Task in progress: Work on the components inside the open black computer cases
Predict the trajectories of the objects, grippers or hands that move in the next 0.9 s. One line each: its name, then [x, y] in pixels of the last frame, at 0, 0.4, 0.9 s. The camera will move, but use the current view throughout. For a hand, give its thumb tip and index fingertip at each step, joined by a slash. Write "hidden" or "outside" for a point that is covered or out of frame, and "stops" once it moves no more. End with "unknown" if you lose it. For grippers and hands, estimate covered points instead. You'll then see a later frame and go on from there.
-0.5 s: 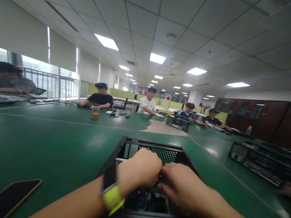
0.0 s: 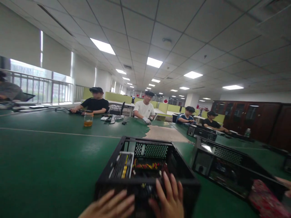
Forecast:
black computer case with dark fan: [148, 173] [146, 125] [146, 125]
black computer case with mesh panel and red parts: [234, 170] [226, 165] [219, 163]
left hand: [127, 184]/[134, 175] [157, 202]/[157, 196] [113, 192]/[112, 196]
right hand: [155, 181]/[152, 164] [179, 146]/[183, 142] [203, 155]/[208, 156]

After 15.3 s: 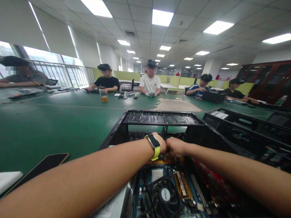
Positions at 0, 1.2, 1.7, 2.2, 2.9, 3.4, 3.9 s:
black computer case with blue motherboard: [168, 170] [172, 158] [165, 123] [161, 85] stops
black computer case with teal fan: [250, 136] [250, 136] [250, 136] [238, 137] [222, 147] [179, 155] [175, 153]
left hand: [159, 157]/[161, 154] outside/[169, 204] [152, 147]/[157, 136] [139, 122]/[138, 111] [164, 107]/[163, 98] [167, 136]/[167, 134] [167, 137]/[169, 136]
right hand: [167, 161]/[165, 156] outside/[201, 185] [181, 148]/[181, 132] [216, 115]/[227, 121] [194, 144]/[201, 148] [174, 134]/[174, 133] [177, 137]/[176, 136]

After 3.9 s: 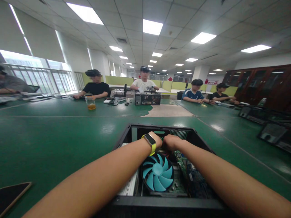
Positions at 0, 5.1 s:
black computer case with dark fan: [277, 135] [214, 141]
left hand: [156, 151]/[159, 149] [137, 139]/[137, 133]
right hand: [168, 150]/[167, 147] [189, 127]/[199, 134]

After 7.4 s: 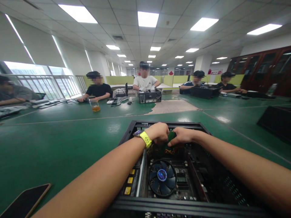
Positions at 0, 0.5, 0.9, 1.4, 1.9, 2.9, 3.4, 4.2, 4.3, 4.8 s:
black computer case with dark fan: [173, 171] [173, 171] [173, 171] [173, 171] [173, 171] [173, 171] [173, 171] [173, 171] [173, 171] [176, 176]
left hand: [168, 144]/[167, 144] [162, 145]/[162, 141] [162, 159]/[165, 154] [162, 159]/[166, 155] unknown
right hand: [171, 147]/[172, 145] [175, 155]/[173, 153] [182, 165]/[175, 158] [183, 167]/[176, 159] [181, 164]/[175, 158] [181, 168]/[175, 156] [181, 166]/[175, 155] [181, 168]/[174, 154] [181, 169]/[175, 156] [179, 164]/[177, 155]

